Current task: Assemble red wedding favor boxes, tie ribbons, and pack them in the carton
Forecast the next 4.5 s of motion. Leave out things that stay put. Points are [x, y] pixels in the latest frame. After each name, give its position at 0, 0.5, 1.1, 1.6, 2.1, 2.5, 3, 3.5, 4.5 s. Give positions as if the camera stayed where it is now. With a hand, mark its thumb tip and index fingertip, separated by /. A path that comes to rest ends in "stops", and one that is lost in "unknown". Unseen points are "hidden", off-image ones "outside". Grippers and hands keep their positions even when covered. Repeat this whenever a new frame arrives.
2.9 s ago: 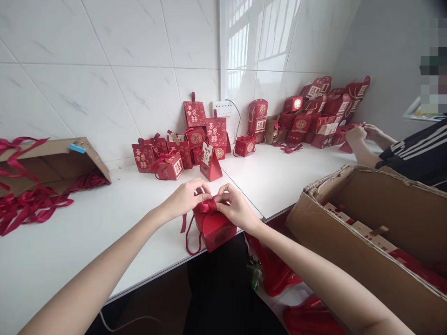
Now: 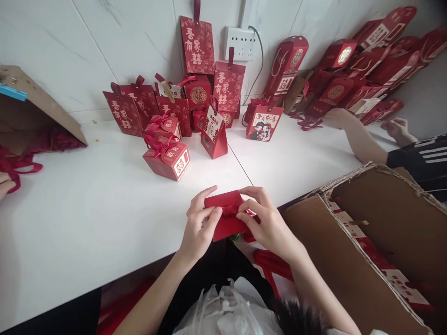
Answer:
left hand: [217, 206]/[223, 224] [219, 218]/[222, 219] [218, 224]/[217, 232] [217, 225]/[213, 229] [221, 213]/[215, 224] [220, 211]/[214, 223] [214, 210]/[204, 225] [223, 209]/[225, 207] [229, 210]/[226, 214]
right hand: [242, 212]/[239, 217] [252, 216]/[251, 226] [240, 215]/[243, 216] [239, 216]/[238, 219] [243, 214]/[259, 234] [237, 218]/[251, 228] [242, 209]/[253, 216] [250, 194]/[250, 209] [225, 178]/[226, 182]

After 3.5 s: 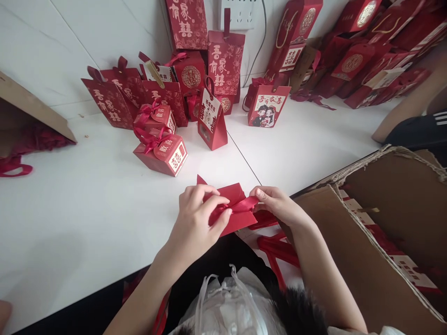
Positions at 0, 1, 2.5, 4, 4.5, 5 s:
plain-topped red favor box with ribbon bow: [231, 207] [232, 213] [232, 215] [210, 201] stops
left hand: [224, 209]/[226, 206] [231, 208]/[228, 213] [213, 213]/[203, 229] [202, 204]/[202, 194] [197, 193]/[209, 195] [209, 195]/[209, 196]
right hand: [253, 190]/[254, 205] [225, 173]/[226, 178] [251, 201]/[263, 215] [215, 224]/[217, 232] [223, 242]/[224, 244] [229, 220]/[235, 237]

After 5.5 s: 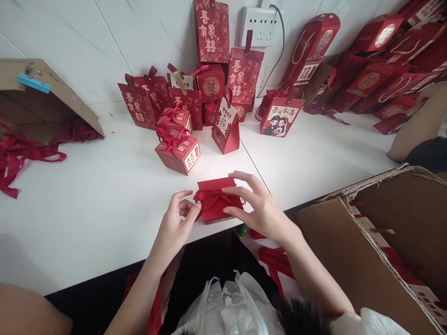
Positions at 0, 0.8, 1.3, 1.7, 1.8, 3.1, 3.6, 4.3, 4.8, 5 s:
plain-topped red favor box with ribbon bow: [220, 200] [219, 200] [220, 199] [220, 200] [220, 200] [219, 203] [226, 204] stops
left hand: [198, 202]/[193, 196] [191, 209]/[193, 202] [206, 201]/[203, 205] [208, 194]/[199, 197] [208, 193]/[204, 194] [199, 193]/[201, 186] [220, 201]/[220, 199] [216, 203]/[223, 203] [217, 202]/[220, 208] [217, 201]/[220, 207]
right hand: [232, 206]/[228, 193] [226, 222]/[219, 221] [226, 220]/[217, 219] [227, 221]/[216, 220] [227, 220]/[216, 219] [232, 226]/[224, 230] [223, 237]/[213, 239] [215, 241]/[210, 245] [215, 242]/[207, 243] [211, 244]/[203, 246]

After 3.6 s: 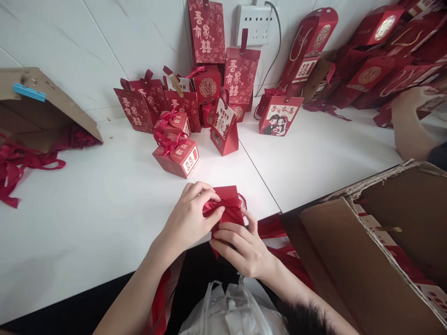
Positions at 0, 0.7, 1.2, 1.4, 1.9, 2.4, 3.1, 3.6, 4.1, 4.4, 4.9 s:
left hand: [219, 205]/[219, 203] [216, 207]/[222, 207] [217, 206]/[219, 212] [216, 205]/[219, 211] [220, 204]/[223, 206] [220, 203]/[224, 206] [210, 198]/[202, 192] [205, 197]/[196, 214] [206, 197]/[197, 213] [209, 196]/[200, 212] [211, 196]/[201, 211]
right hand: [223, 243]/[213, 245] [215, 248]/[210, 251] [214, 248]/[207, 249] [211, 251]/[203, 253] [246, 223]/[251, 245] [246, 236]/[253, 255] [239, 188]/[253, 213] [238, 196]/[243, 206] [243, 197]/[248, 200] [208, 233]/[199, 219] [222, 247]/[219, 246]

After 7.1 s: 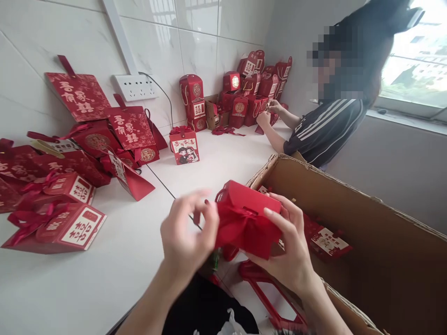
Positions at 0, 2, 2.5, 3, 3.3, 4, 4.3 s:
red favor box with gold lettering and ribbon bow: [57, 228] [57, 228] [57, 228] [62, 236] [88, 236] [117, 243] [114, 266]
left hand: [208, 204]/[212, 194] [254, 218]/[258, 213] [253, 223]/[253, 204] [64, 233]/outside [97, 248]/[55, 243] [98, 252]/[90, 240] [80, 257]/[86, 262]

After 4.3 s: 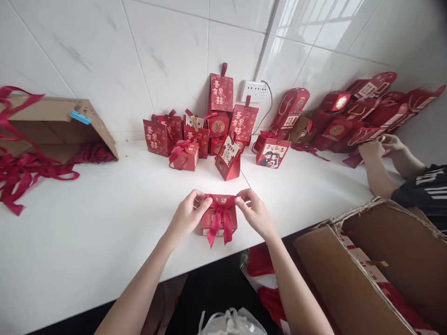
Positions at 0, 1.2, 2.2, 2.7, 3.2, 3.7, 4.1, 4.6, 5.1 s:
red favor box with gold lettering and ribbon bow: [219, 216] [250, 215] outside outside [372, 326] hidden hidden hidden hidden
triangular red favor box with white tag: [228, 159] [228, 159] [228, 159] [228, 159] [228, 159] [228, 159] [225, 160] [222, 194] [229, 209]
left hand: [210, 198]/[206, 203] [253, 230]/[252, 234] [382, 264]/[368, 265] [375, 263]/[359, 264] [374, 264]/[360, 265] [342, 226]/[351, 227] [239, 157]/[228, 145] [215, 173]/[211, 183] [242, 240]/[239, 215]
right hand: [234, 196]/[236, 199] [251, 227]/[273, 201] outside outside outside/[377, 320] [390, 279]/[377, 266] [326, 226]/[313, 224] [260, 181]/[255, 170] [237, 209]/[240, 196]

